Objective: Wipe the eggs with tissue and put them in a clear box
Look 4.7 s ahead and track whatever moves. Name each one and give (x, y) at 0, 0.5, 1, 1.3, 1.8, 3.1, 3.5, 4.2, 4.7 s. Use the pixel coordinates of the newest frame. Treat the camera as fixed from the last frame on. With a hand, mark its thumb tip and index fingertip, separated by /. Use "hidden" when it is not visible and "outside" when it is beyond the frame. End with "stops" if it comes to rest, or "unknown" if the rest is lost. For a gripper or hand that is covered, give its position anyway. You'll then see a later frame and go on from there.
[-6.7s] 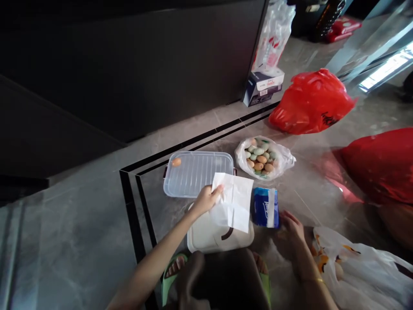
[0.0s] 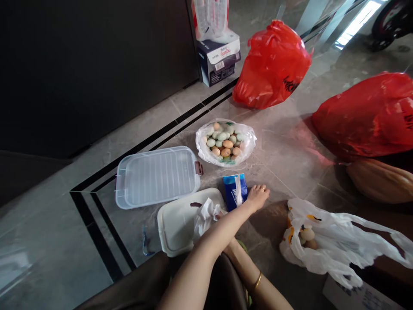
white tissue: hidden hidden (210, 219) (208, 217) (217, 206) (192, 199) (193, 212) (196, 218) (197, 212)
pale green egg: hidden hidden hidden hidden (217, 141) hidden (194, 218) (199, 217) (183, 230)
left hand: (265, 197)/(267, 194) (267, 190)/(269, 186) (222, 137)/(227, 137) (217, 137)/(223, 134) (218, 150)/(218, 137) (189, 218)/(191, 207) (193, 225)/(190, 209) (190, 224)/(190, 201) (177, 227)/(192, 214)

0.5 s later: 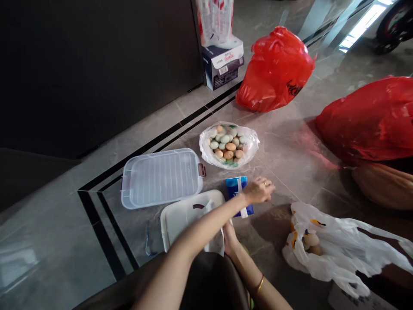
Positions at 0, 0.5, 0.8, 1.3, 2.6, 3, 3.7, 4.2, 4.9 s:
white tissue: hidden (213, 221) (211, 218) (220, 208) (196, 201) (196, 213) (199, 220) (200, 213) (201, 205)
pale green egg: hidden hidden hidden (220, 144) hidden (206, 216) (212, 215) (199, 226) (205, 215)
left hand: (270, 193)/(272, 190) (225, 140)/(231, 140) (221, 140)/(226, 136) (221, 153)/(222, 140) (193, 220)/(195, 209) (197, 226)/(193, 210) (194, 225)/(194, 202) (181, 228)/(196, 215) (197, 225)/(197, 208)

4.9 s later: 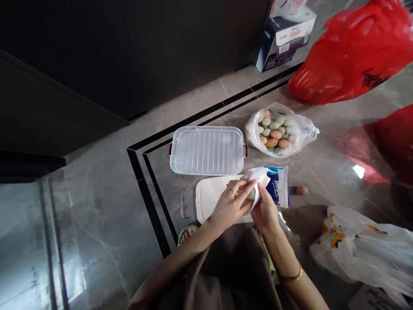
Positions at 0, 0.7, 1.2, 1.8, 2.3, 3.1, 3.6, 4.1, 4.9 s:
white tissue: (257, 182) (252, 180) (257, 174) (259, 180) (249, 189) (245, 193) (256, 188) (263, 185) (261, 177)
pale green egg: (252, 193) (244, 191) (252, 193) (254, 195) (234, 139) (237, 133) stops
left hand: (252, 199)/(259, 182) (244, 194)/(248, 180) (254, 199)/(252, 184) (252, 200)/(261, 189) (238, 144)/(237, 135) (240, 134)/(236, 128) (267, 127)/(268, 130) (268, 125)/(268, 124) (258, 195)/(264, 184)
right hand: (259, 182)/(252, 177) (252, 186)/(247, 181) (257, 182)/(247, 181) (256, 184)/(249, 181) (259, 182)/(253, 178) (255, 183)/(248, 183) (267, 179)/(259, 176) (272, 177)/(265, 174) (264, 180)/(258, 182)

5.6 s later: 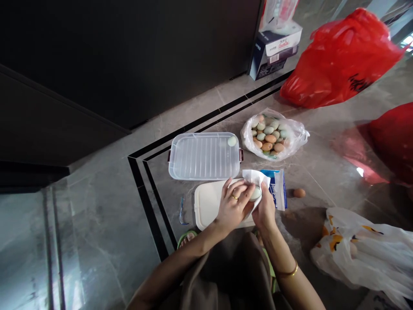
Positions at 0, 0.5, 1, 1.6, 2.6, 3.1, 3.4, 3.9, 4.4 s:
white tissue: (256, 182) (254, 188) (257, 191) (255, 196) (251, 184) (255, 179) (263, 183) (261, 185) (259, 185)
pale green egg: (256, 193) (255, 197) (258, 198) (253, 201) hidden hidden (236, 170) (231, 151) (232, 150)
left hand: (252, 199)/(257, 185) (254, 204)/(254, 184) (258, 208)/(263, 191) (254, 210)/(260, 194) (246, 198)/(256, 187) (247, 198)/(256, 186) (235, 176)/(237, 164) (234, 154)/(229, 149) (236, 153)/(229, 147)
right hand: (261, 181)/(253, 181) (258, 182)/(249, 187) (259, 187)/(253, 188) (253, 186)/(245, 186) (252, 181)/(249, 191) (255, 181)/(252, 192) (269, 180)/(266, 192) (267, 184)/(260, 192) (264, 183)/(256, 190)

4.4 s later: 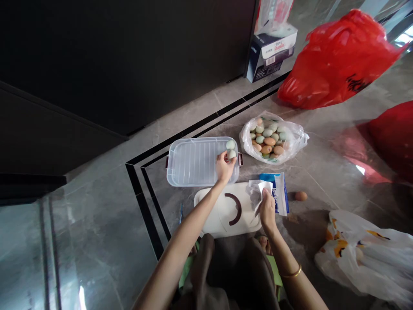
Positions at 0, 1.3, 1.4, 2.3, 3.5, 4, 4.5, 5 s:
white tissue: (260, 190) (239, 168) (238, 167) (238, 166) (244, 170) (245, 169) (244, 169) (247, 174)
left hand: (235, 157)/(228, 151) (171, 166)/(169, 165) (171, 167)/(169, 165) (166, 166)/(166, 160) (168, 160)/(172, 164) (169, 167)/(171, 162) (170, 166)/(171, 169) (165, 166)/(166, 167)
right hand: (265, 189)/(256, 196) (236, 170)/(241, 160) (237, 170)/(241, 159) (237, 169)/(237, 155) (243, 160)/(240, 165) (242, 162)/(238, 165) (239, 165)/(245, 171) (246, 167)/(245, 171)

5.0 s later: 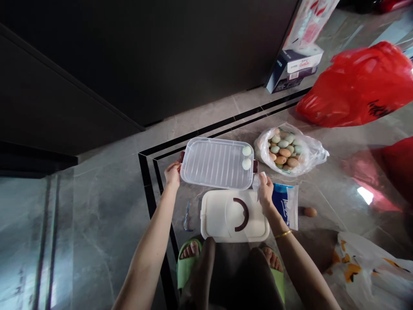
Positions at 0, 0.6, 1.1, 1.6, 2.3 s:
white tissue: (259, 181) (250, 181) (208, 204) (190, 197) (199, 199)
pale green egg: (247, 151) (244, 147) (184, 179) (159, 182) (174, 184)
pale green egg: (247, 164) (245, 162) (194, 193) (166, 220) (176, 225)
clear plastic egg tray: (217, 163) (213, 162) (165, 214) (148, 212) (162, 213)
right hand: (260, 175)/(258, 178) (249, 182)/(248, 174) (206, 207)/(203, 196) (183, 196)/(182, 189) (193, 202)/(197, 196)

